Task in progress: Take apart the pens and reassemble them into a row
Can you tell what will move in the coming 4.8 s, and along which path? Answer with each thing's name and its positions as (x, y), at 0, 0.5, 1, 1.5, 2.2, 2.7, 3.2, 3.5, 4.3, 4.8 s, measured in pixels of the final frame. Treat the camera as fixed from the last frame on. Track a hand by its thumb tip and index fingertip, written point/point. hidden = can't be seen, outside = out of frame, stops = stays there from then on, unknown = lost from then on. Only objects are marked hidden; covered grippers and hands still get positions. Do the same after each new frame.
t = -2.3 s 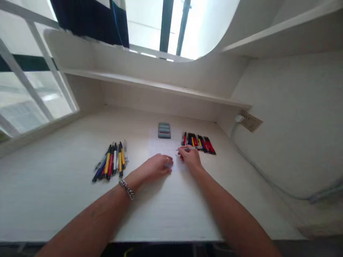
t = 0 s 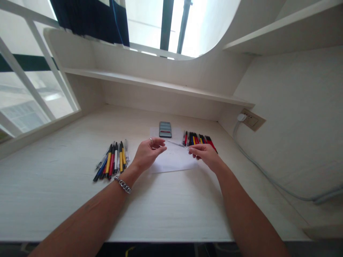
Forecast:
clear grey pen: (178, 144) (216, 143) stops
yellow pen barrel: (108, 163) (108, 163) (108, 163) (108, 163) hidden hidden (105, 163) (140, 146) (163, 157) (166, 157)
black pen grip section: (111, 148) (111, 148) (111, 148) (111, 148) (111, 148) (111, 148) (111, 145) (147, 137) (176, 156) (175, 157)
left hand: (166, 147)/(165, 142) (169, 154)/(169, 153) (170, 157)/(170, 156) (170, 158)/(171, 157) (132, 147)/(131, 148) (114, 155)/(107, 161) (110, 152)/(105, 160) (142, 145)/(140, 148) (167, 162)/(165, 150) (168, 160)/(168, 157)
right hand: (190, 148)/(188, 150) (220, 148)/(222, 148) (218, 149)/(218, 149) (218, 149)/(218, 148) (197, 144)/(195, 143) (179, 156)/(177, 158) (178, 158)/(175, 159) (180, 158)/(176, 159) (184, 153)/(180, 151) (179, 157)/(176, 157)

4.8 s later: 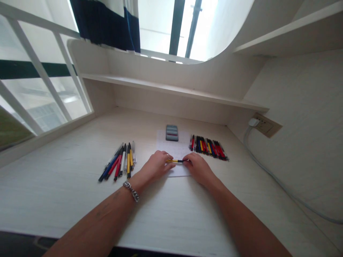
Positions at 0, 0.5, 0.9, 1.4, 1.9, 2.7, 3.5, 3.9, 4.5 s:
left hand: (175, 165)/(175, 161) (174, 163)/(174, 161) (175, 162)/(175, 163) (174, 160)/(173, 164) (175, 161)/(175, 164) (175, 161)/(174, 162) (174, 161)/(177, 160) (172, 162)/(179, 160) (166, 161)/(174, 160)
right hand: (186, 162)/(183, 162) (184, 158)/(183, 164) (183, 158)/(184, 169) (182, 162)/(179, 161) (182, 160)/(182, 164) (182, 161)/(181, 155) (182, 162)/(181, 160) (183, 160)/(181, 158) (188, 160)/(187, 157)

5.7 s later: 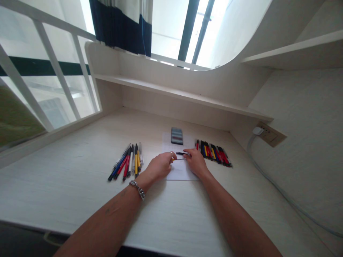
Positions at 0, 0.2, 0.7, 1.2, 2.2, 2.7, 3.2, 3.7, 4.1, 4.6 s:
yellow pen barrel: (172, 160) (173, 160) (173, 160) (172, 161) (173, 158) (181, 163) (181, 166) (180, 159) (181, 160) (185, 162)
left hand: (167, 165)/(176, 160) (169, 163)/(177, 160) (170, 162)/(176, 160) (170, 162)/(176, 161) (174, 158)/(176, 158) (180, 162)/(183, 162) (180, 164)/(183, 165) (176, 159)/(178, 156) (179, 160)/(181, 158) (177, 164)/(179, 162)
right hand: (186, 154)/(184, 150) (187, 153)/(184, 154) (191, 157)/(189, 157) (187, 156)/(184, 156) (191, 160)/(188, 159) (184, 156)/(180, 161) (182, 161)/(180, 165) (186, 164)/(182, 162) (184, 163)/(181, 158) (191, 164)/(188, 162)

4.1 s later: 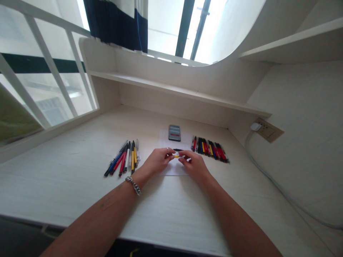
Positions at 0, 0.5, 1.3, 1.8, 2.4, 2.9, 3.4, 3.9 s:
yellow pen barrel: (176, 156) (181, 158) (180, 163) (179, 157) (176, 152) (178, 155) (178, 155) (175, 151)
left hand: (175, 156)/(177, 154) (173, 160)/(175, 158) (168, 154)/(170, 154) (176, 162)/(178, 161) (176, 157)/(174, 158) (175, 160)/(176, 160) (176, 160)/(177, 161) (176, 156)/(175, 157)
right hand: (180, 158)/(177, 154) (187, 160)/(184, 158) (190, 162)/(188, 160) (186, 157)/(184, 154) (184, 159)/(183, 160) (186, 154)/(184, 154) (185, 154)/(183, 153) (189, 154)/(187, 152)

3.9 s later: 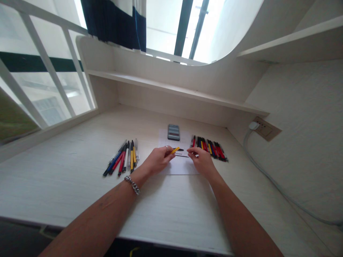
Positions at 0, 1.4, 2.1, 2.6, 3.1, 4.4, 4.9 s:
thin ink refill: (181, 156) (186, 149) (181, 152) stops
small metal spring: (180, 153) (180, 153) (180, 153) (180, 153) (189, 149) (186, 151) (185, 152)
left hand: (176, 155)/(175, 156) (169, 152)/(171, 153) (171, 157)/(174, 155) stops
right hand: (188, 154)/(186, 151) (195, 151)/(191, 151) (188, 147)/(184, 148) (180, 156)/(179, 156) (193, 150)/(190, 149) (190, 152)/(186, 152) (191, 152)/(187, 152)

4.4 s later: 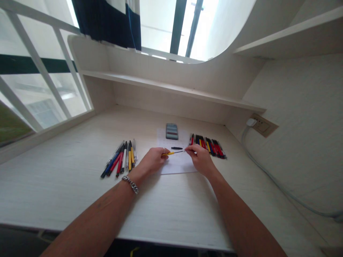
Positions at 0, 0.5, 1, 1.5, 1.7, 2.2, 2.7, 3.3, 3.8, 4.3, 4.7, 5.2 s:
black pen grip section: (177, 148) (177, 148) (177, 148) (175, 148) (179, 148) (194, 149) (190, 151) (184, 154) (180, 156) stops
right hand: (188, 151)/(185, 151) (189, 150)/(185, 150) (185, 154)/(181, 149) (176, 149)/(177, 147) (180, 149)/(179, 148) (196, 150)/(192, 147) (192, 152)/(188, 150) (186, 156)/(181, 154) (182, 158)/(179, 156) (183, 158)/(179, 156) (182, 158)/(178, 156) (180, 156)/(179, 157)

